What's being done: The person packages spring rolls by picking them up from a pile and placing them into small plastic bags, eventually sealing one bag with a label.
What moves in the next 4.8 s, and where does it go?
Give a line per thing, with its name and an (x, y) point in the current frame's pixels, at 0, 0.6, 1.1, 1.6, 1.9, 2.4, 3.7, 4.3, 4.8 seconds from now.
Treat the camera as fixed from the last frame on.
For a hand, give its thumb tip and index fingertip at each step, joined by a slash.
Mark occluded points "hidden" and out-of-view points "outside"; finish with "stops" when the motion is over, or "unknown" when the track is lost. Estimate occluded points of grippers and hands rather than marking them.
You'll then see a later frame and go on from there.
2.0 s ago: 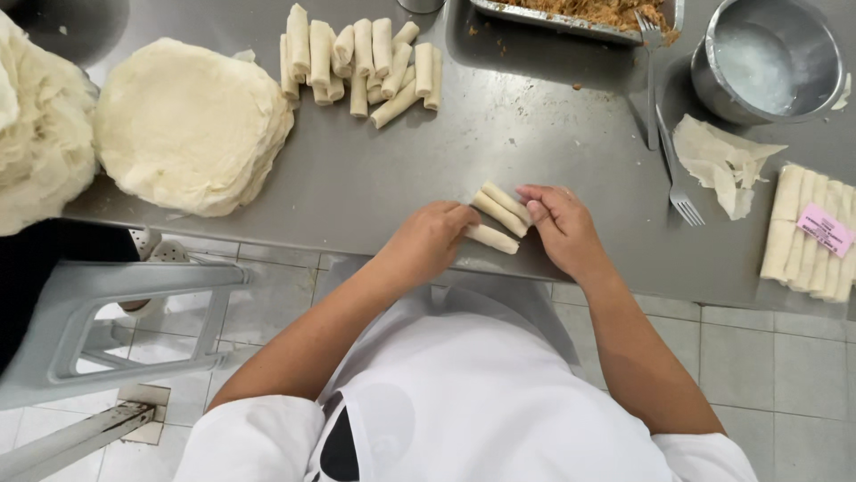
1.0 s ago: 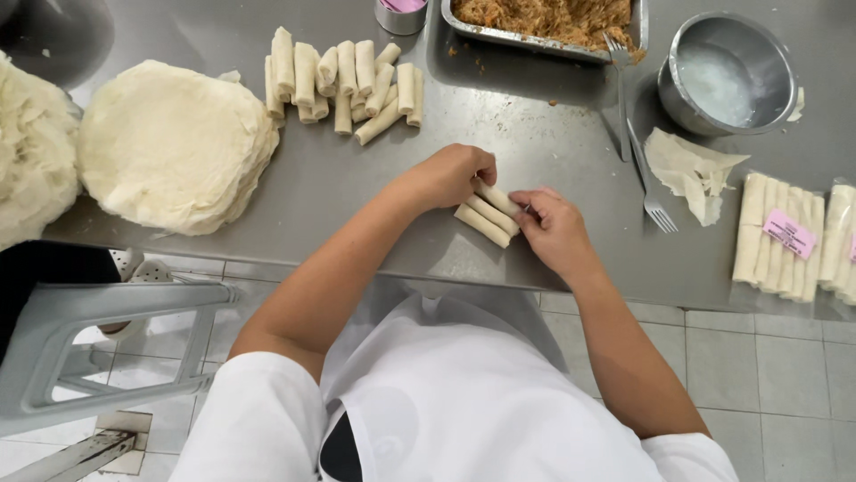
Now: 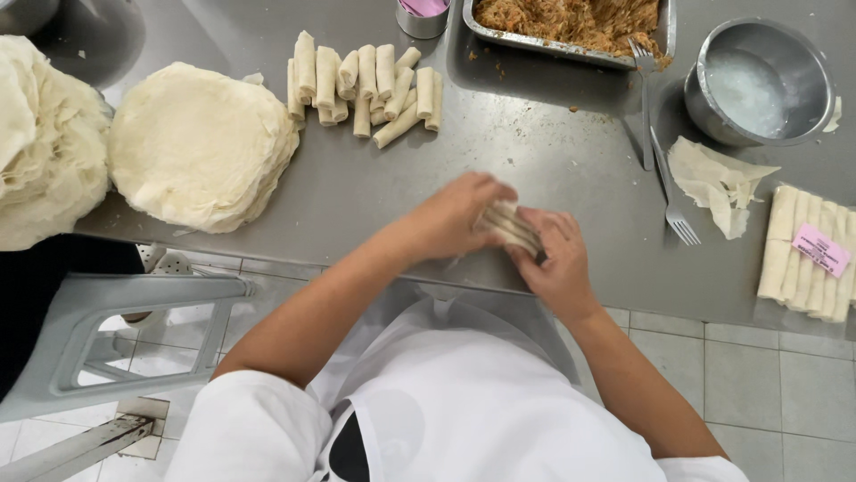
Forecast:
bunch of spring rolls: (512, 228) (515, 214) (518, 217) (510, 209) (509, 207) (509, 209) (522, 288) (560, 267) (530, 229)
clear plastic bag: hidden hidden hidden hidden outside outside (458, 203) (538, 232) (525, 216)
spring roll: (425, 92) (456, 132) (510, 242) (504, 222) (503, 223) (504, 226) hidden hidden hidden
left hand: (505, 239)/(515, 197) (436, 138)/(441, 119) (490, 237)/(494, 229) (502, 9)/outside outside outside (498, 245)/(501, 241) (526, 279)/(524, 277) (564, 291)/(559, 300)
right hand: (507, 245)/(518, 213) (506, 244)/(529, 194) (510, 249)/(527, 194) (512, 228)/(515, 197) (509, 228)/(514, 198) (511, 232)/(514, 201) (534, 292)/(529, 265) (583, 268)/(557, 247) (566, 238)/(559, 214)

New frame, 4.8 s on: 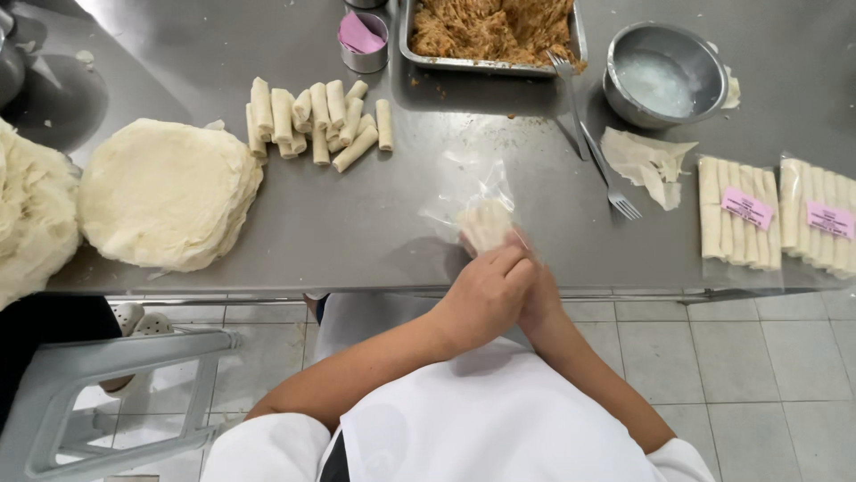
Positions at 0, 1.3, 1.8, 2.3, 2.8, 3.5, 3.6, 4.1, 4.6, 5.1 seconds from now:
bunch of spring rolls: (487, 225) (495, 245) (520, 235) (515, 228) (501, 181) stops
clear plastic bag: (477, 212) (520, 275) (540, 274) (528, 253) (507, 264) (509, 215) stops
spring roll: (384, 125) (384, 125) (384, 125) (384, 125) (384, 125) (384, 125) (384, 116) (455, 255) (480, 254) (453, 205)
spring roll: hidden hidden hidden hidden hidden hidden hidden (312, 99) (327, 93) (404, 189)
left hand: (524, 274)/(521, 284) (494, 313)/(503, 300) (474, 244)/(490, 228) (460, 238)/(496, 224) (468, 248)/(469, 238) (444, 160)/(443, 156) (402, 156)/(391, 147) (432, 243)/(460, 238) (311, 111)/(319, 105) (409, 207)/(412, 180)
right hand: (516, 225)/(510, 207) (505, 278)/(497, 229) (513, 267)/(500, 239) (514, 276)/(495, 253) (523, 315)/(504, 300) (544, 284)/(520, 258) (563, 305)/(542, 286) (467, 261)/(454, 248) (492, 271)/(475, 247) (456, 224)/(459, 198)

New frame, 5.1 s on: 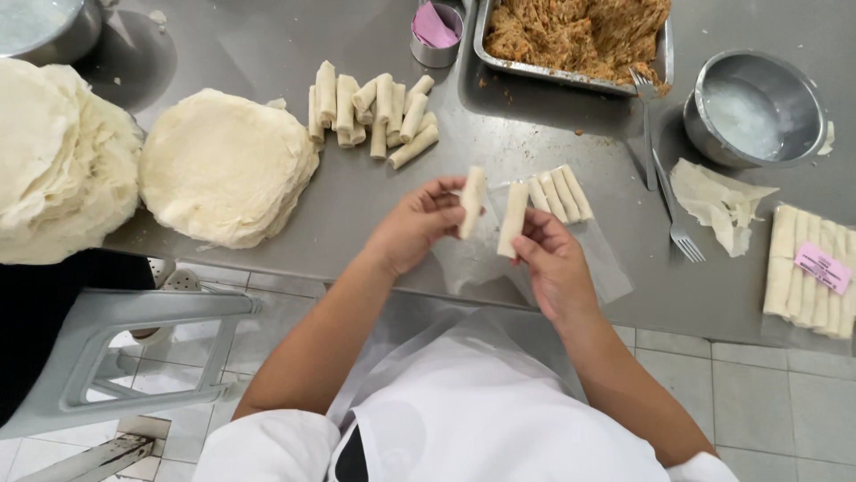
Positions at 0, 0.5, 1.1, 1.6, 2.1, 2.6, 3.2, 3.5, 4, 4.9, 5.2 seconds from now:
clear plastic bag: (575, 232) (575, 232) (575, 232) (575, 232) (575, 232) (565, 229) (566, 233) (568, 230) (559, 232) (562, 227) (554, 231)
spring roll: (512, 220) (508, 221) (611, 168) (741, 135) (761, 238) (645, 334) (571, 257) (574, 269) (547, 251) (539, 220) (537, 211)
spring roll: (472, 202) (492, 235) (603, 172) (675, 203) (762, 241) (644, 340) (566, 268) (568, 280) (542, 262) (531, 227) (528, 216)
left hand: (466, 215)/(471, 187) (493, 245)/(490, 198) (504, 272)/(498, 213) (499, 265)/(496, 239) (525, 276)/(513, 243) (613, 291)/(649, 275) (525, 209)/(524, 170) (512, 214)/(518, 188) (506, 219)/(510, 204) (553, 269)/(543, 217) (565, 290)/(579, 271)
right hand: (512, 239)/(517, 211) (500, 254)/(514, 217) (615, 192)/(622, 171) (740, 142)/(748, 140) (761, 251)/(769, 225) (626, 339)/(644, 316) (560, 280)/(571, 261) (569, 294)/(575, 267) (533, 274)/(554, 271) (535, 253)/(545, 239) (524, 249)/(535, 245)

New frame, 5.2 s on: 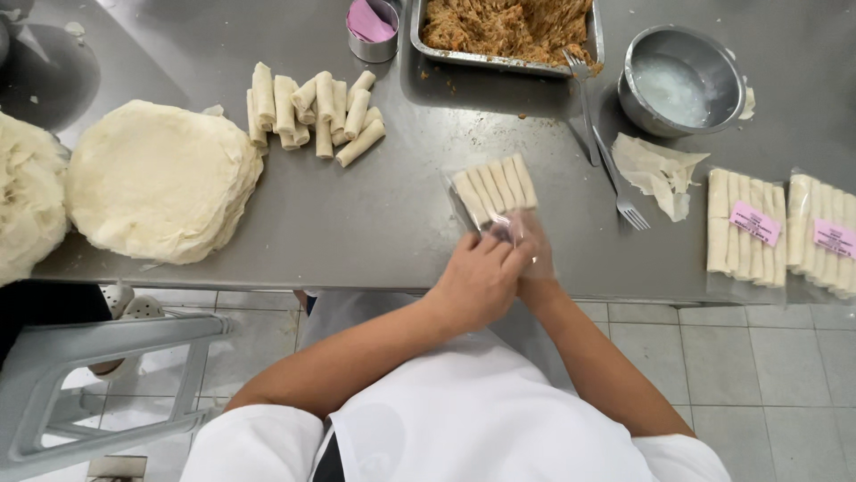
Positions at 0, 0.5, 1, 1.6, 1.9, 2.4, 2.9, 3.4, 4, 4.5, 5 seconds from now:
bunch of spring rolls: (506, 185) (494, 217) (512, 176) stops
clear plastic bag: (502, 214) (496, 243) (511, 209) stops
spring roll: (361, 143) (361, 143) (372, 124) (407, 199) (434, 260) (453, 253) (470, 238) (417, 240) (416, 237) (411, 221) (416, 225)
spring roll: hidden hidden (351, 114) (351, 114) (351, 114) (349, 103) (393, 184) (411, 264) (408, 248) (409, 234) (410, 237)
left hand: (515, 270)/(526, 250) (491, 262)/(481, 235) (392, 161)/(394, 157) (388, 209)/(390, 194) (419, 268)/(429, 245) (372, 154)/(350, 111) (366, 188)/(369, 172) (395, 262)/(395, 249) (399, 231)/(402, 193) (292, 93)/(302, 74) (396, 245)/(409, 233)
right hand: (480, 236)/(490, 231) (488, 288)/(488, 285) (517, 245)/(505, 220) (497, 270)/(494, 229) (454, 252)/(446, 238) (470, 265)/(456, 258) (468, 262)/(471, 243) (435, 253)/(426, 232) (418, 256)/(422, 231) (422, 242)/(421, 221) (434, 254)/(430, 234)

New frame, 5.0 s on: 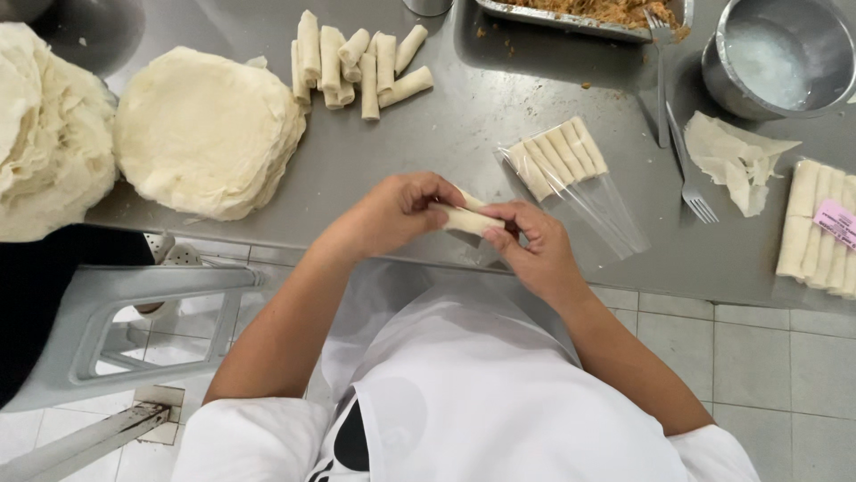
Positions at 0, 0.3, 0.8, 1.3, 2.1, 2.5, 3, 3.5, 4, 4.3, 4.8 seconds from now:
clear plastic bag: (574, 186) (574, 186) (574, 186) (574, 186) (578, 194) (587, 198) (582, 190) (590, 197) (581, 181) (598, 214) (573, 212)
spring roll: (469, 199) (469, 199) (457, 195) (467, 212) (656, 266) (647, 244) (625, 200) stops
spring roll: (457, 210) (458, 212) (456, 212) (466, 224) (645, 272) (635, 248) (613, 206) stops
spring roll: (469, 221) (460, 249) (454, 226) (464, 236) (634, 278) (621, 251) (602, 212) stops
left hand: (444, 219)/(459, 207) (429, 251)/(437, 239) (431, 223)/(427, 211) (450, 242)/(465, 195) (577, 270)/(586, 272) (604, 292)/(640, 273) (568, 246)/(602, 232) (563, 253)/(582, 237) (650, 220)/(672, 195) (678, 207)/(671, 157) (642, 178)/(613, 171)
right hand: (483, 232)/(481, 210) (481, 265)/(484, 237) (448, 247)/(467, 191) (463, 247)/(466, 208) (636, 289)/(685, 255) (624, 263)/(703, 243) (598, 220)/(668, 187) (654, 262)/(706, 225) (663, 227)/(657, 230) (640, 281)/(647, 271) (600, 245)/(595, 221)

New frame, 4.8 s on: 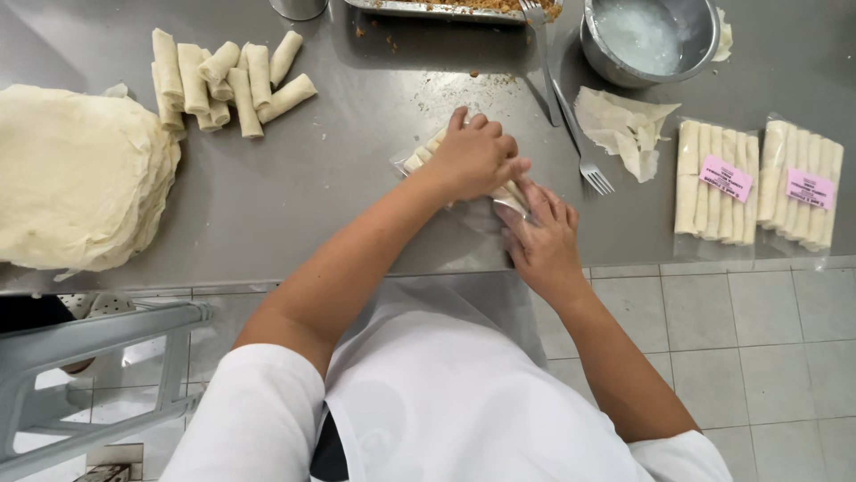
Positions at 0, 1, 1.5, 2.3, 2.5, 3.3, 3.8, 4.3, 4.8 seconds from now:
spring roll: (219, 63) (198, 60) (342, 176) (386, 197) (357, 211) (331, 219) (338, 200) (337, 203) (344, 206)
spring roll: hidden (174, 88) (339, 193) (330, 236) (336, 251) (331, 234) (335, 215) (335, 223) (335, 223)
spring roll: hidden hidden hidden hidden (237, 78) (237, 78) (260, 53) (229, 136) (324, 245)
spring roll: hidden (222, 107) (222, 107) (222, 107) (222, 107) (222, 107) (248, 135) (272, 161) (271, 162)
left hand: (530, 161)/(509, 156) (208, 118)/(173, 79) (319, 192)/(319, 183) (313, 217)/(320, 210) (323, 221)/(325, 212) (329, 237)/(324, 203) (299, 96)/(299, 84) (237, 146)/(230, 130) (323, 249)/(321, 225)
right hand: (503, 232)/(495, 208) (521, 259)/(507, 250) (363, 223)/(356, 197) (395, 214)/(392, 187) (373, 229)/(364, 191) (343, 244)/(344, 215) (355, 220)/(353, 203) (363, 209)/(355, 184) (379, 204)/(357, 189)

